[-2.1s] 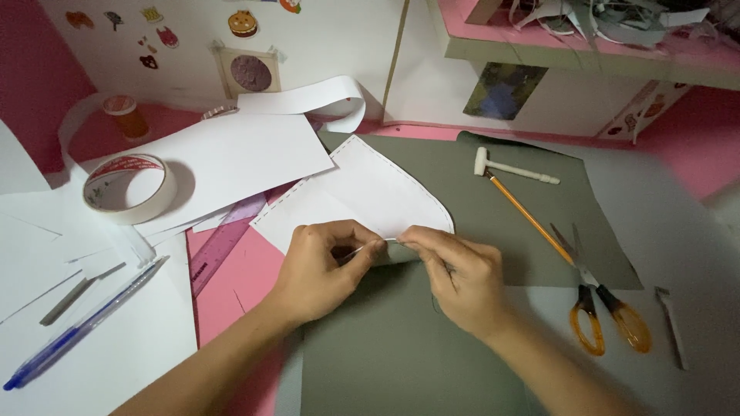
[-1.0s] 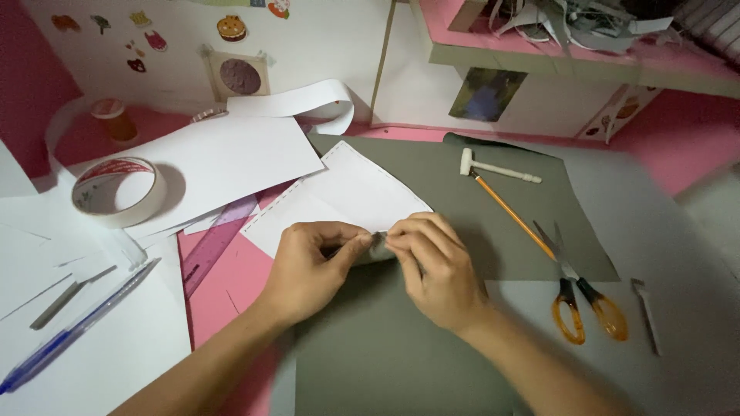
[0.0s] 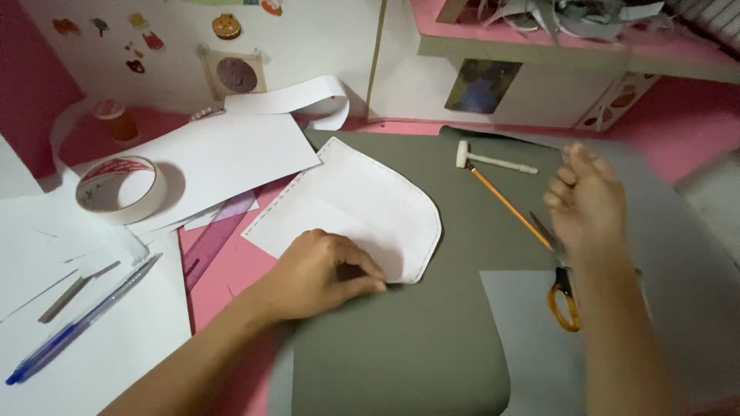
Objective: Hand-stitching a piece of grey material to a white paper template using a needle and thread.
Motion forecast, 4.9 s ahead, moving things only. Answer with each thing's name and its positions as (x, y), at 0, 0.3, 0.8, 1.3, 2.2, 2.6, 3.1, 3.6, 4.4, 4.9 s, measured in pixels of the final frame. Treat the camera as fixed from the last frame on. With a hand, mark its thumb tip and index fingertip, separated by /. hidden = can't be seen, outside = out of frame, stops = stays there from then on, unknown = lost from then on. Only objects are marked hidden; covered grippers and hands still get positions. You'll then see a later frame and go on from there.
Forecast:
white paper template stitched to grey material: (351, 213) (348, 219) (346, 214) (346, 212) (345, 212) (344, 212) (348, 203) (345, 198) stops
sewing needle with thread: (567, 148) (572, 149) (501, 151) (402, 261) (396, 265) (397, 261) (396, 265) (388, 242) (511, 158) (592, 146)
left hand: (382, 288)/(381, 284) (384, 309)/(380, 300) (382, 294)/(404, 292) (382, 300)/(387, 286) (381, 289)/(382, 282) (383, 280)/(382, 276) (386, 257)/(380, 259) (372, 242)/(372, 243) (357, 223)/(350, 225) (346, 213)/(342, 228)
right hand: (575, 145)/(568, 154) (575, 154)/(565, 159) (516, 164)/(512, 147) (409, 261)/(400, 256) (398, 266)/(395, 268) (404, 262)/(398, 266) (399, 253)/(392, 254) (413, 241)/(400, 214) (513, 158)/(507, 163) (587, 157)/(591, 162)

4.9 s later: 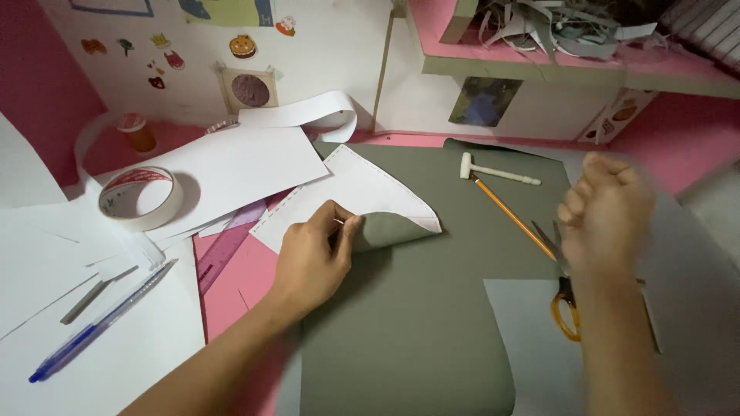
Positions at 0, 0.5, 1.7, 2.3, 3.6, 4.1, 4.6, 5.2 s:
white paper template stitched to grey material: (353, 202) (360, 214) (357, 216) (357, 217) (361, 211) (365, 211) (360, 206) (359, 207)
sewing needle with thread: (590, 156) (545, 183) (396, 272) (399, 275) (397, 273) (435, 205) (396, 240) (392, 243)
left hand: (352, 219)/(348, 234) (396, 287)/(396, 288) (388, 299)/(390, 271) (388, 299)/(389, 273) (384, 280)/(386, 274) (375, 255)/(374, 265) (370, 246)/(374, 255) (374, 247)/(379, 249)
right hand: (585, 166)/(589, 171) (547, 191)/(567, 182) (407, 268)/(394, 271) (408, 270)/(394, 275) (402, 271)/(394, 272) (452, 196)/(445, 201) (406, 235)/(394, 240) (406, 238)/(391, 243)

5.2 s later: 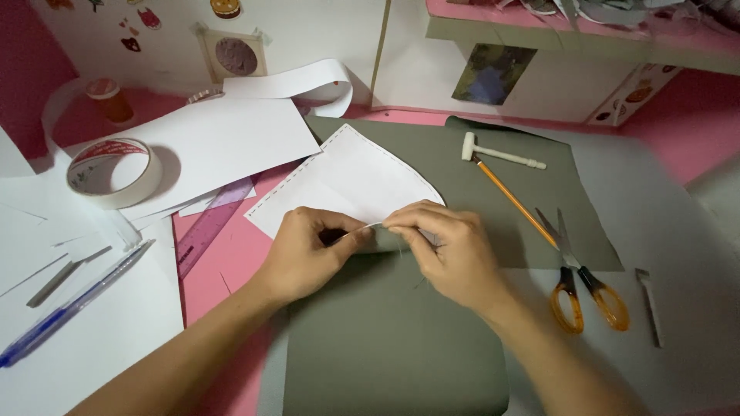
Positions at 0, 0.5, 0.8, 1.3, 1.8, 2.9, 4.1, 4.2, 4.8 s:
white paper template stitched to grey material: (351, 187) (350, 185) (353, 186) (358, 190) (359, 203) (354, 199) stops
sewing needle with thread: (386, 228) (374, 228) (387, 234) (481, 166) (598, 135) (396, 260) (394, 258) (392, 255) (398, 258)
left hand: (366, 232)/(372, 233) (371, 230)/(377, 226) (372, 240)/(377, 235) (367, 245)/(371, 243) (385, 288)/(387, 282) (385, 291)/(390, 278) (382, 283)/(382, 278) (385, 280)/(382, 277) (380, 281)/(375, 277)
right hand: (401, 223)/(385, 228) (381, 233)/(375, 230) (388, 235)/(380, 238) (504, 164)/(494, 178) (599, 138)/(594, 150) (405, 260)/(394, 257) (406, 258)/(394, 257) (399, 258)/(388, 250) (402, 257)/(405, 256)

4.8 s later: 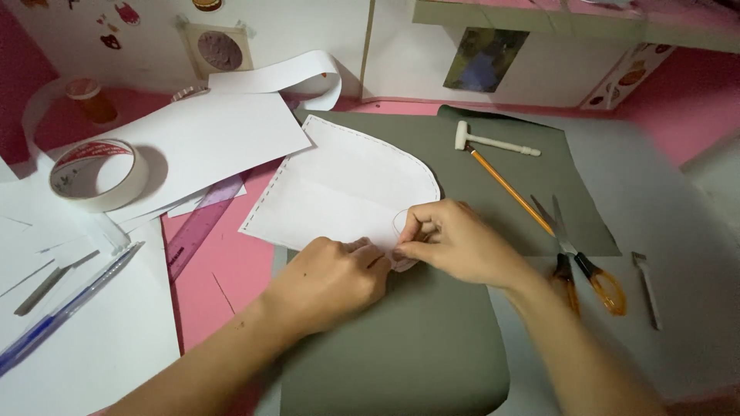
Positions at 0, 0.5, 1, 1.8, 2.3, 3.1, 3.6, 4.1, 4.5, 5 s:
white paper template stitched to grey material: (343, 193) (345, 193) (346, 193) (347, 195) (353, 184) (346, 176) (340, 177) (343, 183) (343, 191) (343, 192)
sewing needle with thread: (394, 253) (397, 248) (398, 247) (400, 249) (402, 236) (407, 210) (574, 113) (547, 144) (413, 202) (395, 241)
left hand: (377, 276)/(372, 272) (369, 272)/(366, 275) (372, 271)/(369, 273) (348, 268)/(368, 273) (385, 258)/(384, 255) (363, 207)/(363, 211) (343, 195)/(352, 210) (371, 237)/(376, 243) (381, 268)/(382, 251) (382, 269)/(383, 248)
right hand: (398, 252)/(401, 251) (402, 248)/(402, 247) (409, 245)/(403, 246) (400, 248)/(409, 256) (406, 234)/(403, 235) (410, 207)/(408, 218) (574, 134)/(574, 120) (557, 137)/(578, 122) (429, 206)/(416, 200) (404, 238)/(391, 235)

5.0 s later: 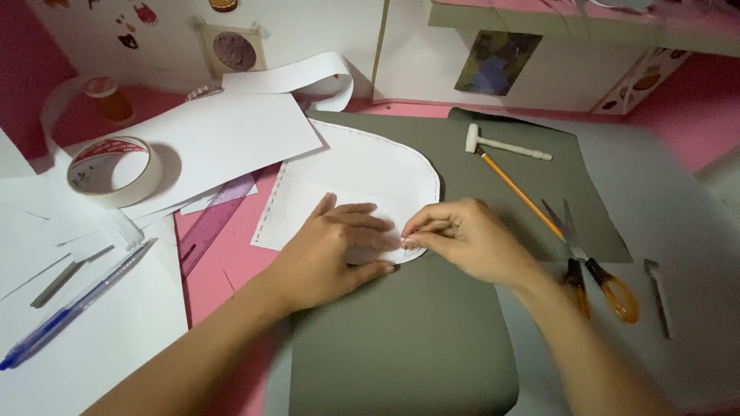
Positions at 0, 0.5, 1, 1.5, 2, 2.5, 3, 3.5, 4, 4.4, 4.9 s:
white paper template stitched to grey material: (353, 193) (353, 193) (353, 188) (357, 184) (355, 180) stops
sewing needle with thread: (404, 243) (403, 245) (401, 242) (404, 233) (397, 215) (397, 215) (393, 217) (386, 221) (384, 224) (388, 229) (405, 235)
left hand: (390, 270)/(391, 249) (390, 270)/(391, 249) (381, 262)/(385, 257) (387, 251)/(387, 251) (377, 225)/(378, 235) (376, 224)/(377, 235) (376, 226)/(379, 233) (374, 226)/(381, 228) (375, 227)/(381, 225) (375, 214)/(379, 221) (369, 217)/(374, 226)
right hand: (413, 239)/(400, 236) (414, 242)/(402, 241) (409, 244)/(404, 245) (410, 232)/(406, 226) (406, 218)/(402, 213) (408, 215)/(406, 213) (406, 217)/(403, 217) (394, 223)/(390, 231) (398, 228)/(394, 232) (398, 219)/(396, 203) (426, 197)/(425, 206)

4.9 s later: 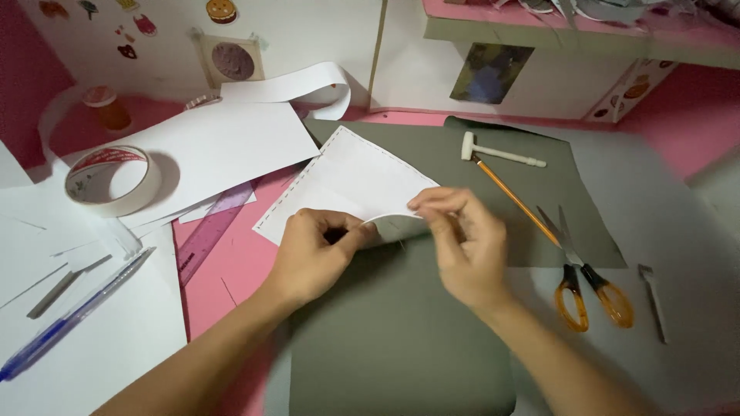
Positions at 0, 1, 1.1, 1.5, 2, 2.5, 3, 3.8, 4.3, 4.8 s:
white paper template stitched to grey material: (353, 187) (355, 187) (355, 187) (354, 188) (362, 193) (366, 193) (370, 212) (371, 217) (369, 214) (366, 211)
sewing needle with thread: (402, 243) (388, 223) (388, 223) (383, 231) (401, 246) (401, 248) (534, 155) (484, 165) (424, 219) (415, 261)
left hand: (366, 226)/(371, 234) (372, 229)/(376, 239) (372, 230)/(377, 239) (370, 236)/(380, 238) (371, 240)/(379, 244) (389, 257)/(391, 253) (391, 290)/(392, 288) (390, 298)/(398, 277) (392, 295)/(403, 291) (405, 293)/(414, 296)
right hand: (422, 206)/(421, 215) (398, 222)/(395, 223) (396, 222)/(393, 224) (389, 224)/(386, 231) (474, 166)/(438, 179) (400, 247)/(395, 253) (538, 156)/(535, 164) (504, 172)/(502, 162) (438, 218)/(423, 211) (417, 256)/(414, 261)

